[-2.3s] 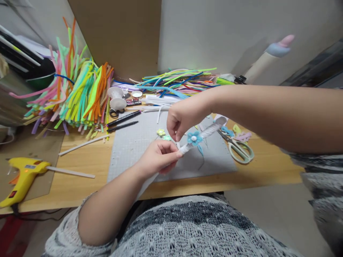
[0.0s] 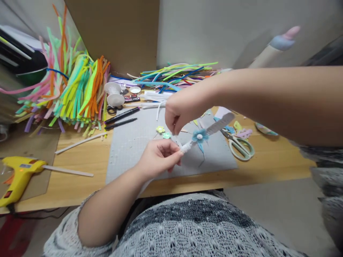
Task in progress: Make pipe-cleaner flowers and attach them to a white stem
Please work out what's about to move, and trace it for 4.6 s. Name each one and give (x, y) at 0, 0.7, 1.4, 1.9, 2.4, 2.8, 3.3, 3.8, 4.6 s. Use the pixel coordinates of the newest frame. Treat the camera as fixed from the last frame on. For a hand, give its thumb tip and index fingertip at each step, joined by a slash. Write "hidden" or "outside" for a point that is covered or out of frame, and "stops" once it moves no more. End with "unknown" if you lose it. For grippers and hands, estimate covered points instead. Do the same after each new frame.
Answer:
white stem with blue flower: (185, 148) (165, 131) (165, 129) (164, 131) (165, 134) (165, 139) (167, 141) (169, 140) (171, 139)
blue pipe-cleaner leaf: (202, 149) (200, 146) (199, 144) (202, 133) (172, 123) (170, 124) (172, 125) (173, 124) (172, 120)
left hand: (185, 153)/(178, 157) (171, 131)/(169, 135) (170, 131)/(165, 134) (171, 131)/(165, 134) (169, 133)/(167, 134) (170, 136)/(168, 133) (171, 139)/(169, 134) (177, 140)/(173, 137) (178, 137)/(172, 140)
right hand: (170, 133)/(178, 131) (180, 144)/(173, 147) (200, 147)/(203, 147) (201, 138)/(199, 134) (167, 126)/(172, 120) (168, 126)/(169, 121) (169, 123)/(170, 119) (171, 122)/(170, 118) (170, 122)/(169, 114)

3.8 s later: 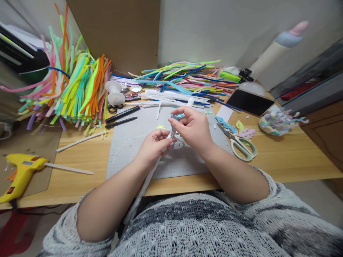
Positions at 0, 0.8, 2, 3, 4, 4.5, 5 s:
white stem with blue flower: (169, 138) (171, 138) (173, 138) (172, 139) (174, 139) stops
left hand: (177, 139)/(173, 136) (178, 136)/(172, 139) (178, 140)/(172, 141) (178, 139)/(174, 142) (178, 139)/(172, 140) (181, 139)/(176, 143) (181, 140)/(176, 143)
right hand: (171, 120)/(170, 116) (170, 121)/(169, 113) (170, 132)/(172, 133) (170, 132)/(172, 132) (188, 110)/(187, 116) (191, 110)/(186, 113) (193, 109)/(188, 113)

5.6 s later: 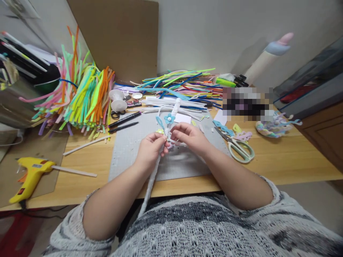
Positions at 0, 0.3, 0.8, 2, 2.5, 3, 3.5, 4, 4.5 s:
white stem with blue flower: (166, 136) (168, 137) (170, 138) (174, 144) (171, 140) (172, 141) (170, 140) (166, 136) (172, 141)
blue pipe-cleaner leaf: (160, 123) (164, 124) (166, 125) (170, 127) (168, 125) (168, 125) (164, 125) (159, 122) (169, 125)
left hand: (170, 136)/(166, 140) (172, 138)/(168, 143) (173, 139)/(170, 143) (179, 143)/(173, 146) (176, 140)/(171, 144) (177, 140)/(171, 144) (175, 139)/(170, 143) (172, 137)/(167, 139) (177, 141)/(172, 145)
right hand: (172, 131)/(173, 133) (167, 136)/(170, 139) (167, 135)/(173, 138) (169, 134)/(174, 136) (168, 133)/(170, 134) (169, 133)/(171, 134) (169, 131)/(169, 133) (170, 135)/(170, 136) (170, 134)/(170, 136)

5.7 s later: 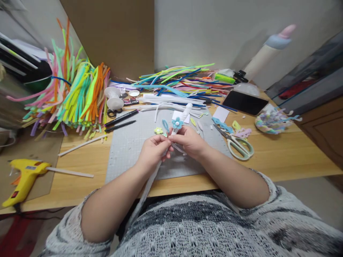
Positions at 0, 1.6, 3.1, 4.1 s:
white stem with blue flower: (169, 140) (213, 176) (178, 144) (182, 152)
blue pipe-cleaner leaf: (165, 125) (243, 166) (173, 126) (177, 123)
left hand: (174, 141)/(169, 145) (214, 181)/(220, 188) (183, 147)/(179, 149) (190, 156)/(179, 157)
right hand: (167, 138)/(169, 136) (210, 66)/(220, 112) (198, 154)/(196, 155) (190, 162)/(191, 162)

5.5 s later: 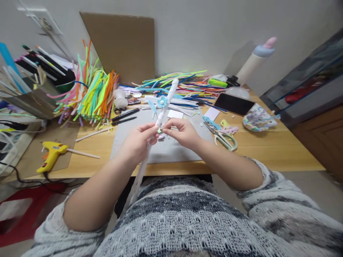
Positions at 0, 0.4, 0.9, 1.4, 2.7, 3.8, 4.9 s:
white stem with blue flower: (157, 126) (156, 119) (140, 117) (149, 123) (153, 126) (155, 129) (155, 129)
blue pipe-cleaner leaf: (152, 106) (151, 100) (134, 103) (143, 110) (149, 112) (152, 113) (152, 113)
pink pipe-cleaner flower: hidden hidden (166, 126) (166, 126) (157, 121) stops
left hand: (163, 128)/(161, 128) (161, 118)/(158, 118) (145, 117)/(143, 118) (153, 123)/(150, 123) (156, 125)/(156, 126) stops
right hand: (162, 131)/(164, 133) (163, 134)/(162, 136) (191, 114)/(190, 114) (167, 125)/(164, 120) (156, 122)/(160, 120) (157, 121)/(157, 118) (157, 120)/(160, 118)

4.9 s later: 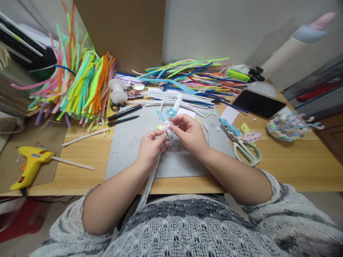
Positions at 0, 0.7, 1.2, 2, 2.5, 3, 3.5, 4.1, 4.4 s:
white stem with blue flower: (164, 136) (164, 136) (165, 136) (161, 133) (161, 133) (161, 133) (167, 136) (179, 175) (199, 211)
blue pipe-cleaner leaf: (160, 116) (160, 115) (161, 116) (154, 112) (153, 111) (156, 112) (163, 113) (206, 164) (251, 215)
pink pipe-cleaner flower: (168, 126) (168, 126) (169, 127) (164, 124) (164, 124) (164, 124) (173, 127) (199, 175) (222, 225)
left hand: (169, 134)/(166, 133) (170, 134)/(167, 135) (170, 134)/(167, 136) (167, 132)/(164, 134) (167, 132)/(163, 133) (169, 132)/(166, 136) (171, 135)/(166, 138) (184, 175)/(189, 183) (198, 216)/(202, 222)
right hand: (169, 126)/(171, 123) (172, 124)/(173, 119) (169, 127)/(173, 127) (170, 127)/(172, 131) (166, 137)/(166, 139) (169, 135)/(170, 139) (175, 145)/(170, 146) (184, 174)/(198, 170) (206, 203)/(204, 197)

